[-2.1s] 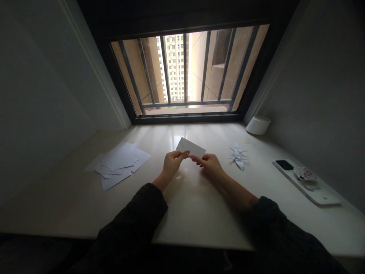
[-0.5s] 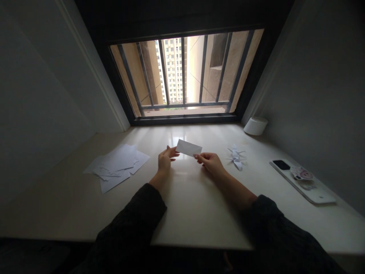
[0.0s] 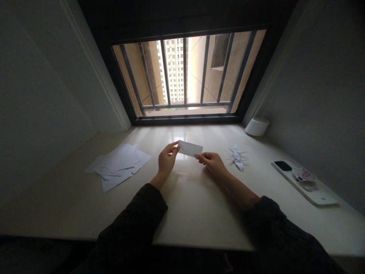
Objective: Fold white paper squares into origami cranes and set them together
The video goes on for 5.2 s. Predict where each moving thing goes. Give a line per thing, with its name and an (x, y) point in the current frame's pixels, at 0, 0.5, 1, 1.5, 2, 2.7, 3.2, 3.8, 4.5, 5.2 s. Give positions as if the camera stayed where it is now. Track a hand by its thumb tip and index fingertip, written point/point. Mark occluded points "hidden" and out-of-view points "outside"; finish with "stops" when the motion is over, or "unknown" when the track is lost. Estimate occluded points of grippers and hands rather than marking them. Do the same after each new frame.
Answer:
small folded white paper square: (190, 149) (190, 150) (191, 146) (193, 158) (189, 158) (195, 158) (196, 161) (193, 155) stops
left hand: (179, 147)/(178, 142) (180, 148)/(180, 150) (184, 150)/(182, 153) (185, 150)/(187, 156) (183, 149)/(184, 152) (187, 155)/(185, 148) (191, 159)/(192, 159) (187, 153)/(188, 156) (185, 155)/(186, 154) (186, 153)/(186, 152)
right hand: (196, 156)/(197, 160) (196, 155)/(199, 161) (199, 151)/(201, 143) (200, 151)/(200, 158) (195, 156)/(194, 161) (200, 151)/(199, 154) (201, 150)/(199, 149) (203, 150)/(202, 146) (200, 151)/(199, 147) (195, 158)/(196, 147)

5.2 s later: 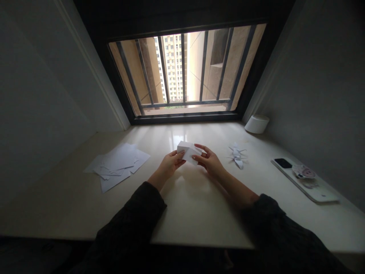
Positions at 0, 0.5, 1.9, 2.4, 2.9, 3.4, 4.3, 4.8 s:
small folded white paper square: (190, 152) (192, 153) (196, 154) (195, 156) (195, 157) (192, 157) (196, 157) (197, 158)
left hand: (185, 152)/(185, 150) (189, 157)/(190, 152) (192, 155)/(191, 150) (192, 154)/(192, 150) (190, 154)/(190, 151) (190, 152)/(190, 150) (194, 156)/(193, 155) (197, 160)/(196, 160)
right hand: (193, 157)/(195, 146) (192, 157)/(194, 146) (194, 156)/(194, 150) (194, 158)/(191, 150) (193, 158)/(189, 150) (192, 158)/(193, 145) (195, 153)/(195, 150) (195, 153)/(196, 146)

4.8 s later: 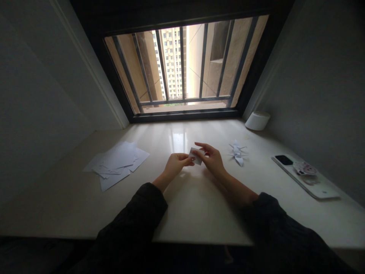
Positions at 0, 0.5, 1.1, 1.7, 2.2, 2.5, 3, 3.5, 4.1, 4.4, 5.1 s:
small folded white paper square: (196, 156) (193, 153) (194, 153) (194, 154) (194, 155) (194, 156) (192, 154) (194, 155) (194, 156) (196, 155) (190, 150)
left hand: (195, 158)/(195, 158) (193, 155)/(193, 156) (191, 153)/(193, 155) (191, 152)/(193, 155) (191, 153)/(193, 157) (191, 154)/(192, 159) (190, 153)/(191, 158) (195, 158)/(195, 160) (194, 161)/(193, 165) (197, 159)/(196, 160) (192, 153)/(192, 157)
right hand: (194, 151)/(195, 144) (195, 151)/(194, 154) (195, 151)/(194, 155) (193, 152)/(198, 159) (192, 154)/(192, 156) (193, 154)/(194, 158) (196, 150)/(194, 157) (197, 150)/(197, 155) (196, 151)/(199, 153) (203, 144)/(199, 149) (190, 158)/(192, 159)

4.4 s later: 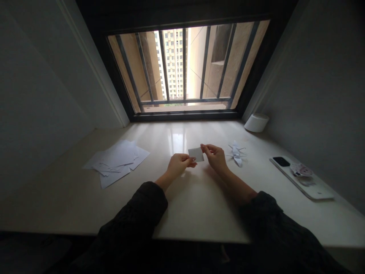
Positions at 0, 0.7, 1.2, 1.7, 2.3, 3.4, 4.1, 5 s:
small folded white paper square: (196, 155) (191, 149) stops
left hand: (197, 158)/(196, 159) (192, 152)/(193, 156) (191, 152)/(192, 155) (191, 153)/(191, 155) (190, 150)/(191, 156) (182, 146)/(189, 154) (187, 147)/(189, 151) (187, 147)/(189, 153)
right hand: (203, 144)/(200, 149) (191, 157)/(193, 158) (194, 154)/(192, 158) (197, 150)/(196, 156) (191, 156)/(192, 160) (196, 151)/(193, 150) (195, 152)/(199, 149) (190, 161)/(191, 151)

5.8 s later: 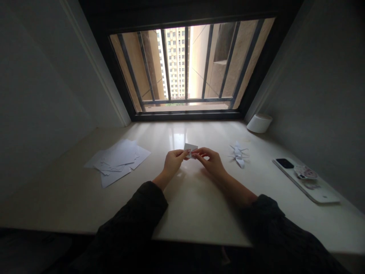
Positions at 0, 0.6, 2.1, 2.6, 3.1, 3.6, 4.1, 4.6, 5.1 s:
left hand: (191, 150)/(191, 154) (193, 151)/(191, 147) (189, 151)/(188, 147) (190, 151)/(189, 148) (190, 150)/(188, 146) (190, 150)/(188, 146) (193, 152)/(192, 149) (193, 152)/(194, 152) (192, 151)/(194, 151)
right hand: (194, 155)/(193, 154) (198, 149)/(198, 151) stops

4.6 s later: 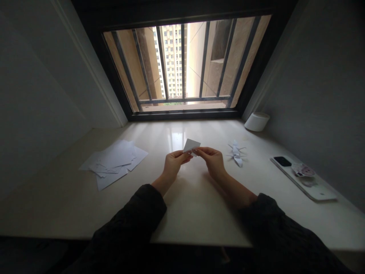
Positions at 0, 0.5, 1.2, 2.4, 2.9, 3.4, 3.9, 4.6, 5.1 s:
small folded white paper square: (192, 147) (192, 147) (191, 150) (191, 150) (192, 150) (190, 150) (194, 158) (190, 153) (189, 150)
left hand: (191, 152)/(192, 152) (190, 150)/(192, 151) (191, 152)/(192, 154) (190, 150)/(192, 155) (191, 152)/(192, 156) (194, 157)/(193, 158) (192, 154)/(192, 156) (187, 150)/(188, 153) (186, 149)/(182, 140)
right hand: (195, 150)/(195, 149) (195, 150)/(196, 148) (195, 151)/(198, 149) (196, 150)/(198, 144) (196, 149)/(193, 151) (195, 149)/(193, 149) (193, 152)/(193, 146) (193, 151)/(193, 141) (190, 159)/(188, 147)

